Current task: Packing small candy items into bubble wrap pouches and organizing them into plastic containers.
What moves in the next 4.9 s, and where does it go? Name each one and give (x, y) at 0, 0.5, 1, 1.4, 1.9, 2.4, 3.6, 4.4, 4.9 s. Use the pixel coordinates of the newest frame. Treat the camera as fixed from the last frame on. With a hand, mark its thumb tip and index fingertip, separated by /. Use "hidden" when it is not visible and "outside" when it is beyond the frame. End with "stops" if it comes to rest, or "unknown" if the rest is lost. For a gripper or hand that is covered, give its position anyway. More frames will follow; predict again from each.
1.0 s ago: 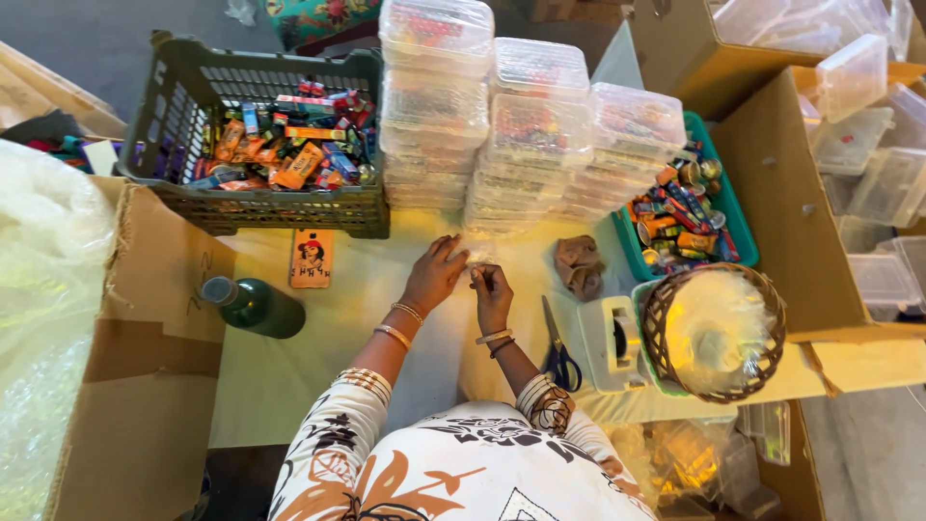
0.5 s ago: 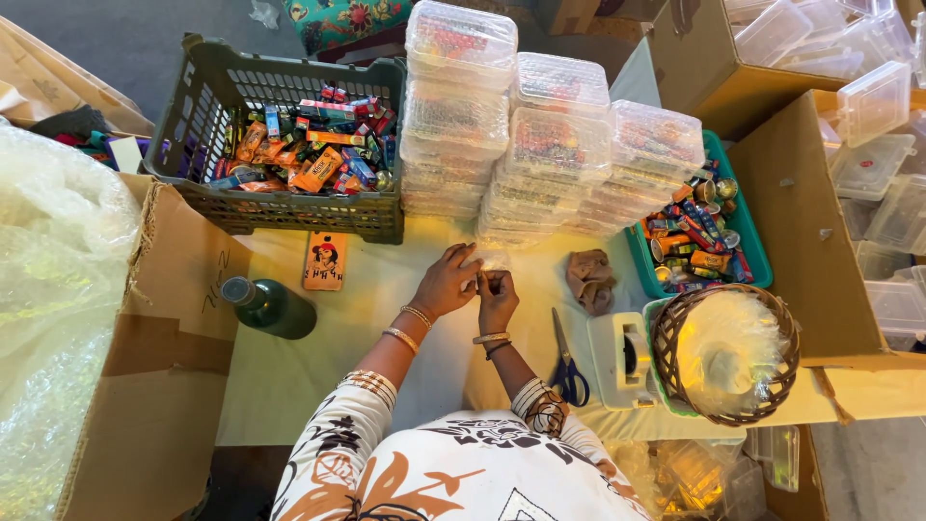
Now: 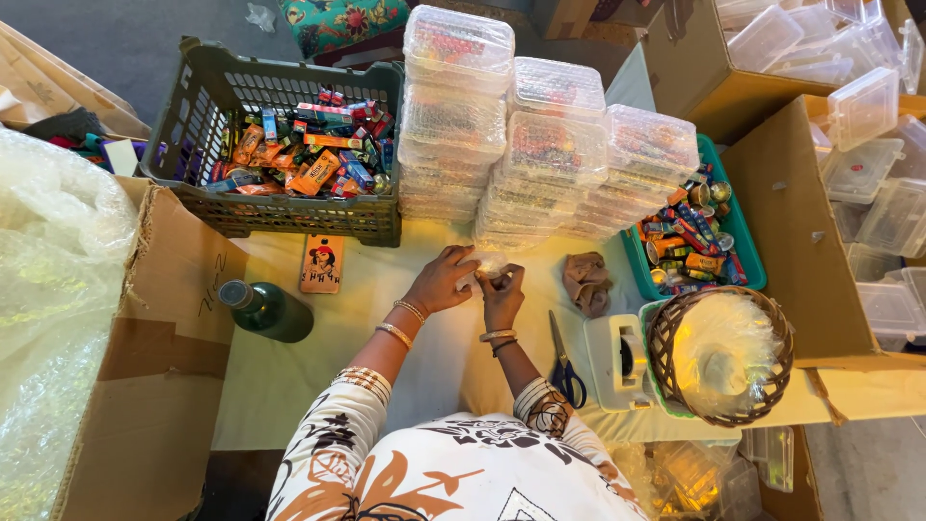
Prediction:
bubble-wrapped clear plastic candy box: (488, 269) (487, 268) (486, 266) (463, 274) (466, 305) (459, 323) (484, 331) (472, 325) (468, 325)
left hand: (467, 289)/(476, 263) (474, 278)/(475, 265) (475, 272)/(479, 253) (434, 266)/(423, 241) (424, 316)/(439, 296) (430, 336)/(414, 313) (432, 300)/(466, 304) (459, 340)/(459, 310) (461, 322)/(456, 313)
right hand: (479, 270)/(501, 271) (482, 278)/(495, 249) (483, 273)/(488, 247) (526, 289)/(515, 284) (506, 307)/(508, 292) (497, 318)/(497, 306) (532, 307)/(504, 313) (478, 324)/(477, 303) (471, 320)/(472, 313)

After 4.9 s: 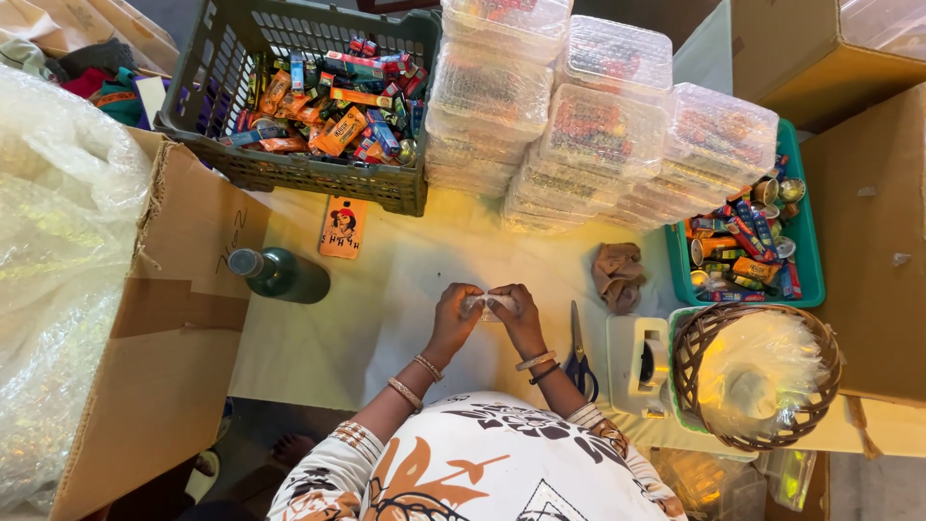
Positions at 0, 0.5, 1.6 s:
left hand: (481, 303)/(477, 293) (480, 303)/(478, 295) (491, 329)/(483, 298)

